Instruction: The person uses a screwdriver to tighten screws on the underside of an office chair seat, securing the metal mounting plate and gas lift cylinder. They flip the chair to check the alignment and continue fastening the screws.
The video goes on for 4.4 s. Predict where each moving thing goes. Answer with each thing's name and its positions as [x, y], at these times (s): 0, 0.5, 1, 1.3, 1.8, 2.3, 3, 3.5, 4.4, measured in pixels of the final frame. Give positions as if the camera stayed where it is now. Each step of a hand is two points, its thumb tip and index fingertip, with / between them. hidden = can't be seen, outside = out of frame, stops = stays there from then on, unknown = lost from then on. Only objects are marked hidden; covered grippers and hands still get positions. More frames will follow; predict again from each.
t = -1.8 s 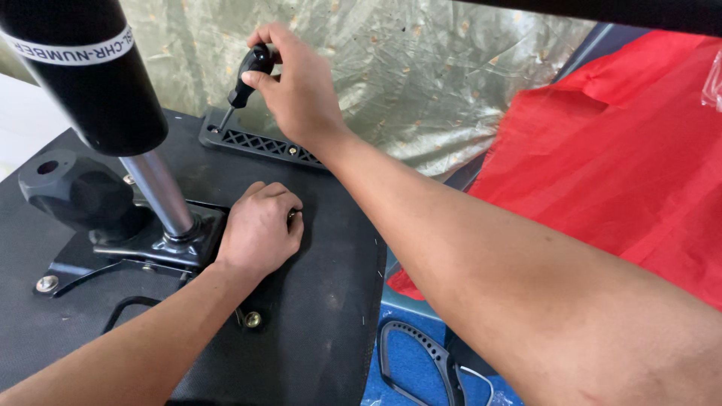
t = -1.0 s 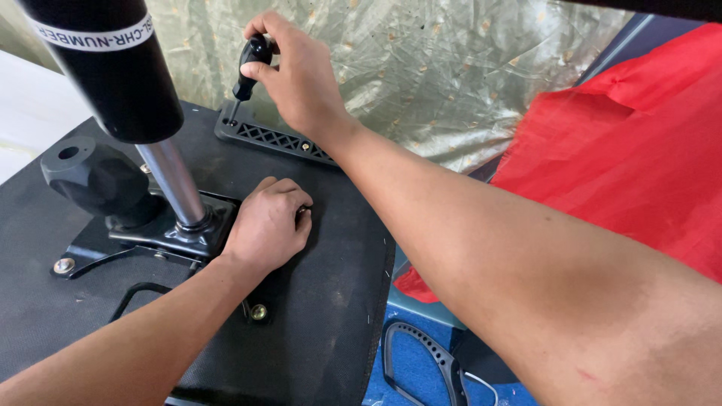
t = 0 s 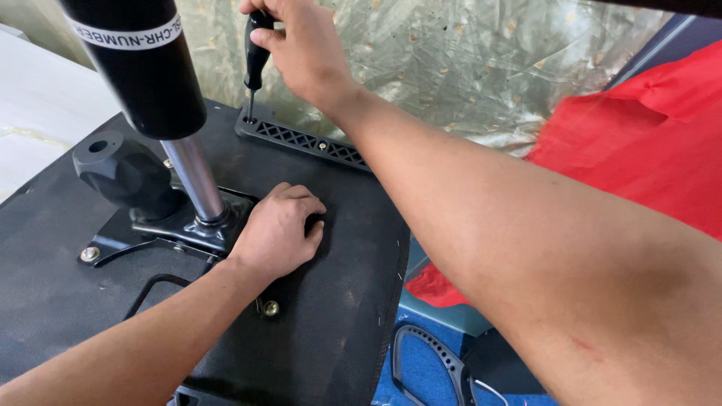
black-handled screwdriver: [255, 65] [276, 84] [256, 68] [249, 66] [251, 66] [246, 65] [254, 66] [256, 63] [248, 63]
right hand: [253, 31]/[251, 6] [262, 68]/[288, 24] [244, 44]/outside [239, 44]/[232, 10] [249, 39]/[229, 0] [244, 36]/outside [248, 34]/outside [248, 26]/outside [229, 36]/outside

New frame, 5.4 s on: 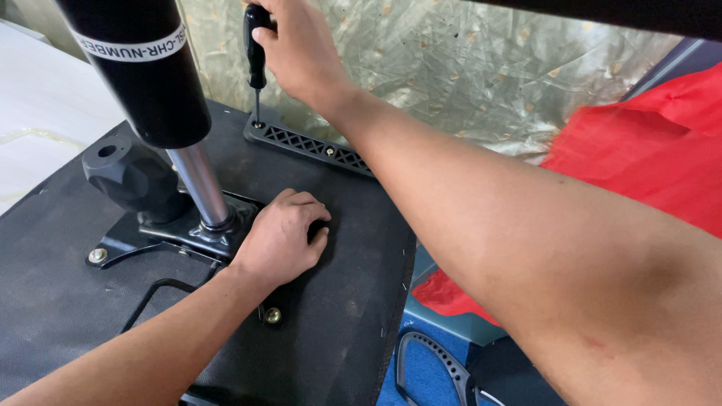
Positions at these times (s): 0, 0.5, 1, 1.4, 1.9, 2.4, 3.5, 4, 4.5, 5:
right hand: [250, 23]/outside [253, 27]/[249, 1] [242, 24]/outside [255, 22]/[252, 1] [222, 36]/outside [233, 22]/outside [244, 37]/[241, 4] [246, 28]/outside [229, 33]/outside [227, 31]/[224, 1]

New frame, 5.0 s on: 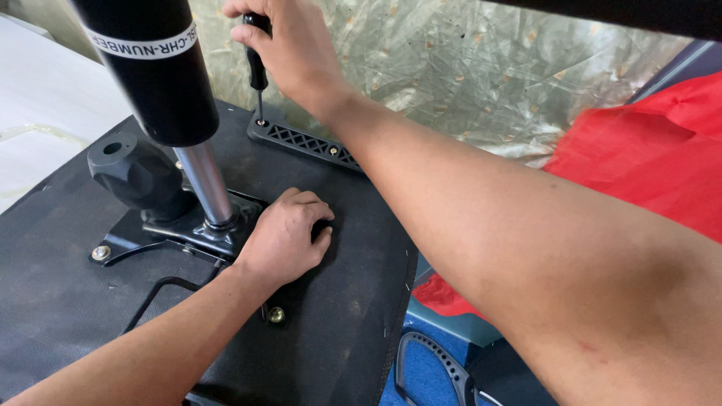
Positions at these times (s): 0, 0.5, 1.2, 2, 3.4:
right hand: [234, 29]/outside [243, 35]/[249, 4] [233, 38]/[239, 21] [235, 33]/[258, 28] [258, 32]/[258, 24]

